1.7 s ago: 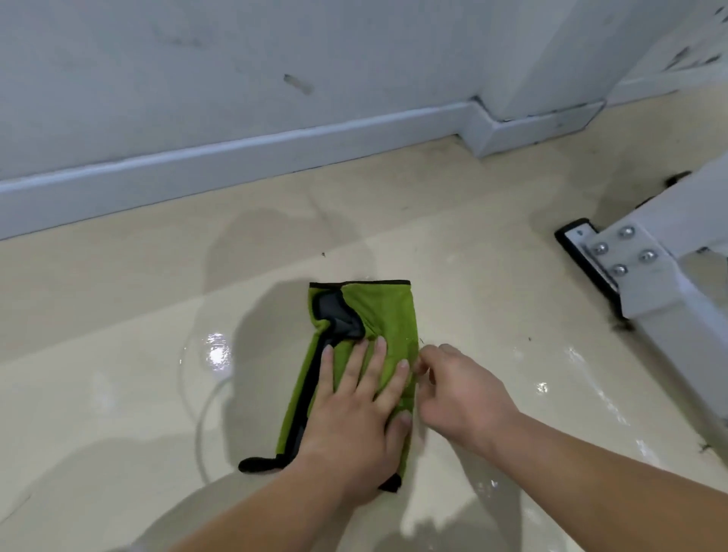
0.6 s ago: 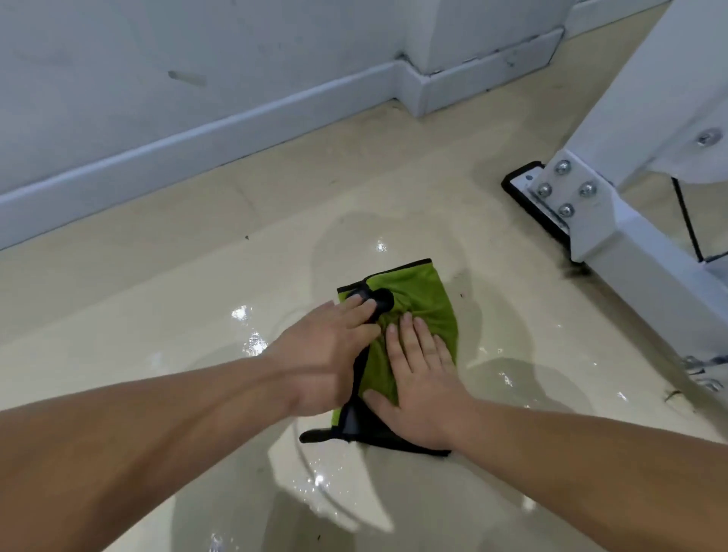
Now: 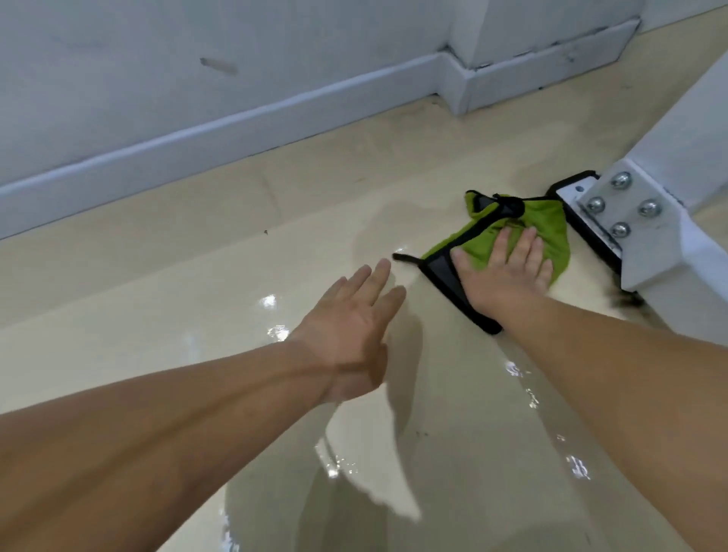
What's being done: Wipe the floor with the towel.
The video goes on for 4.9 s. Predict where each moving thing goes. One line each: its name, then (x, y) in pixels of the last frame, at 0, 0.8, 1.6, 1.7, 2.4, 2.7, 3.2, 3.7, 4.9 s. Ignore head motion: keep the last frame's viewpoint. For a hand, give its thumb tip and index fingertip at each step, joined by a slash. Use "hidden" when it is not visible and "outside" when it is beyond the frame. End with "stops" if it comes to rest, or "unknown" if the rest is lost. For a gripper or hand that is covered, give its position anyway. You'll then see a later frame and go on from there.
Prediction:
green and grey towel with black trim: (498, 253) (324, 409) (374, 469) (368, 471) (97, 542) outside outside outside outside
left hand: (382, 336)/(400, 275) (343, 395)/(321, 360) (423, 504)/(406, 428) (398, 523)/(390, 449) (126, 546)/(104, 477) outside/(91, 491) outside outside outside
right hand: (459, 249)/(509, 231) (363, 459)/(356, 386) (425, 384)/(418, 366) (370, 443)/(356, 408) outside outside outside outside outside

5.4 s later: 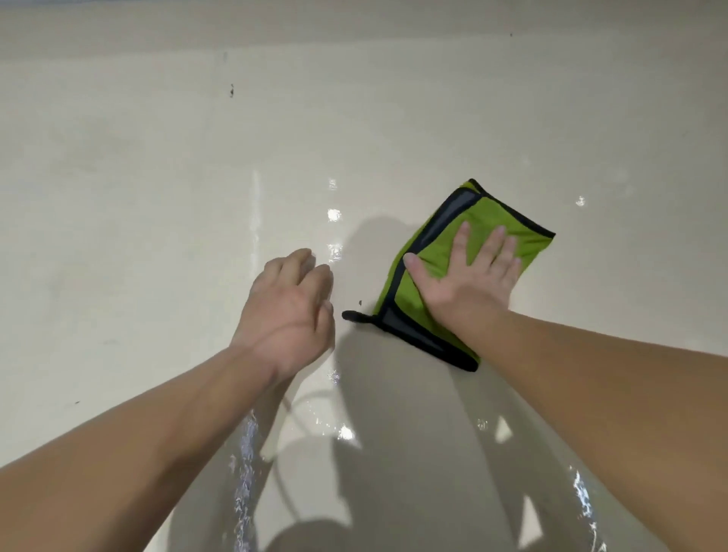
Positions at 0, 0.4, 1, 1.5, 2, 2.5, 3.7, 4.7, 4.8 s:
green and grey towel with black trim: (461, 273) (346, 429) (571, 349) (693, 293) (667, 399) outside outside outside outside
left hand: (317, 307)/(320, 288) (290, 285)/(286, 268) (530, 315)/(521, 277) (587, 321)/(576, 320) (628, 374)/(622, 374) outside outside outside outside
right hand: (407, 257)/(464, 225) (335, 487)/(311, 393) (544, 351)/(548, 282) (672, 288)/(697, 253) (660, 411)/(645, 338) outside outside outside outside

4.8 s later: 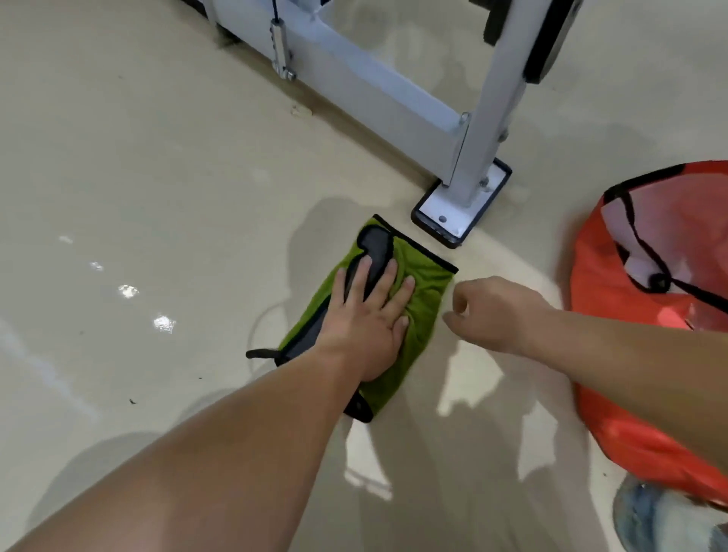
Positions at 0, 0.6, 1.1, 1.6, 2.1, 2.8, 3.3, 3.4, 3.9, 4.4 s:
green and grey towel with black trim: (367, 316) (425, 444) (267, 477) (205, 534) (408, 533) outside outside outside outside outside
left hand: (405, 310)/(408, 270) (454, 432)/(434, 381) (279, 466)/(253, 420) (240, 505)/(193, 474) outside/(452, 523) outside outside outside outside outside
right hand: (447, 309)/(458, 311) (336, 343)/(356, 342) (338, 382)/(348, 378) (373, 413)/(377, 419) (471, 464)/(470, 466) outside outside outside outside outside

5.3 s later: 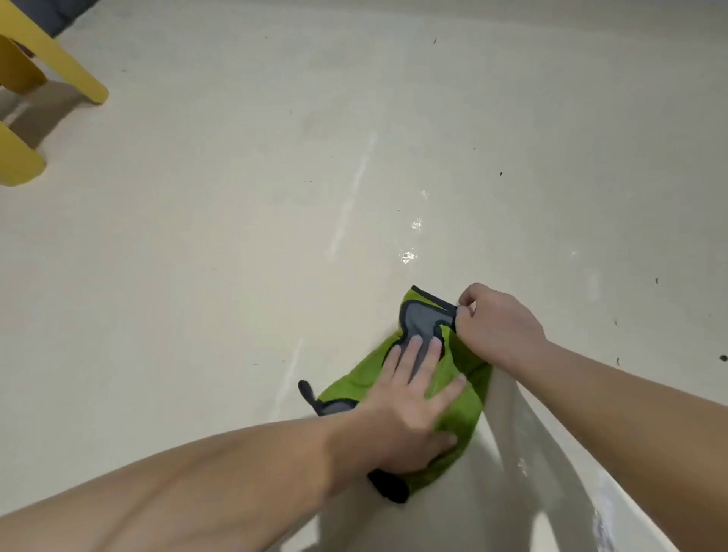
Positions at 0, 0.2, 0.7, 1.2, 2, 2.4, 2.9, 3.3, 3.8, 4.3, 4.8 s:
green and grey towel with black trim: (416, 393) (398, 376) (217, 282) (192, 299) (133, 365) (177, 248) (307, 255) (337, 297) (337, 302) (295, 257) (162, 241)
left hand: (451, 431)/(461, 374) (423, 396)/(433, 353) (235, 288)/(227, 257) (204, 311)/(212, 280) (168, 374)/(162, 331) (205, 252)/(197, 223) (336, 268)/(331, 234) (325, 293)/(327, 255) (292, 295)/(310, 261) (216, 272)/(234, 251) (149, 233)/(167, 214)
right hand: (468, 309)/(461, 309) (430, 284)/(431, 273) (289, 254)/(295, 248) (237, 261)/(239, 252) (165, 271)/(178, 263) (225, 260)/(234, 249) (337, 253)/(336, 252) (381, 283)/(378, 282) (321, 327)/(327, 265) (249, 257)/(320, 239) (144, 262)/(164, 229)

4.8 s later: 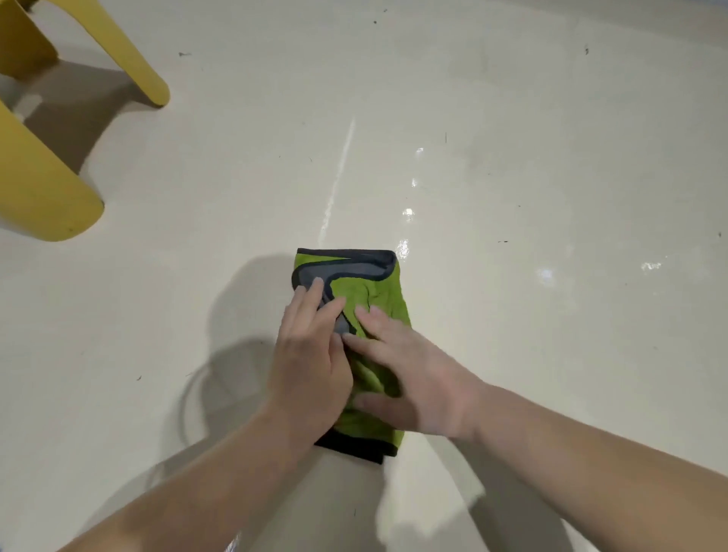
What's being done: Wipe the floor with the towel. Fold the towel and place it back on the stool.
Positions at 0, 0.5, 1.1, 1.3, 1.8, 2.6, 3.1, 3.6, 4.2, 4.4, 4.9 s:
green and grey towel with black trim: (353, 351) (287, 302) (127, 428) (67, 374) (99, 428) (509, 403) (544, 513) (612, 545) outside outside outside
left hand: (327, 337)/(341, 304) (326, 314)/(328, 267) (178, 425)/(171, 370) (116, 359)/(99, 315) (155, 394)/(109, 367) (570, 454)/(580, 394) outside/(586, 520) (601, 489)/(572, 476) (627, 504)/(620, 504) (596, 465)/(569, 443) outside/(566, 516)
right hand: (351, 395)/(346, 329) (374, 314)/(369, 291) (201, 352)/(201, 328) (200, 347)/(201, 346) (237, 340)/(230, 337) (616, 429)/(624, 455) outside outside outside outside (688, 500)/(685, 481)

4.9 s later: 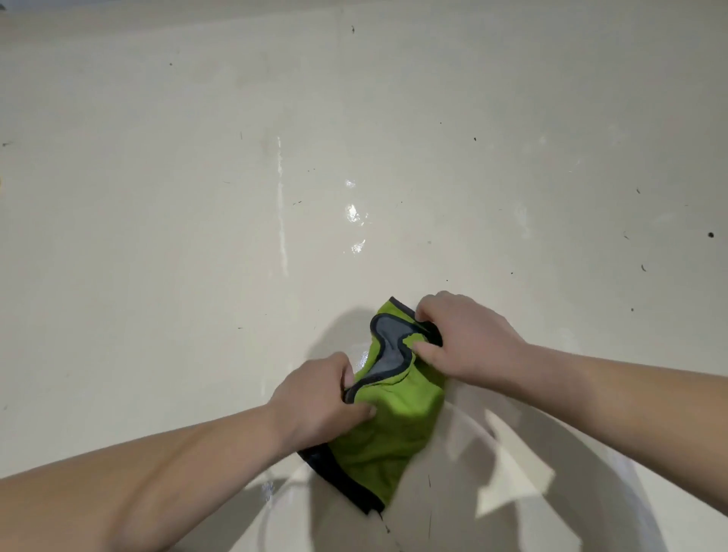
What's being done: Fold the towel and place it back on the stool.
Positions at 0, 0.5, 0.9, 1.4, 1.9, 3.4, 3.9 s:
green and grey towel with black trim: (378, 407) (381, 406) (435, 448) (383, 336) (305, 139) (324, 333) (330, 349)
left hand: (372, 407)/(345, 385) (395, 458)/(375, 451) (348, 425)/(327, 394) (321, 284)/(291, 289) (216, 83)/(152, 68) (237, 310)/(230, 322) (251, 348)/(230, 349)
right hand: (417, 338)/(422, 327) (460, 387)/(447, 391) (448, 335)/(457, 324) (430, 222)/(440, 232) (425, 33)/(410, 44) (399, 299)/(410, 303) (395, 314)/(415, 312)

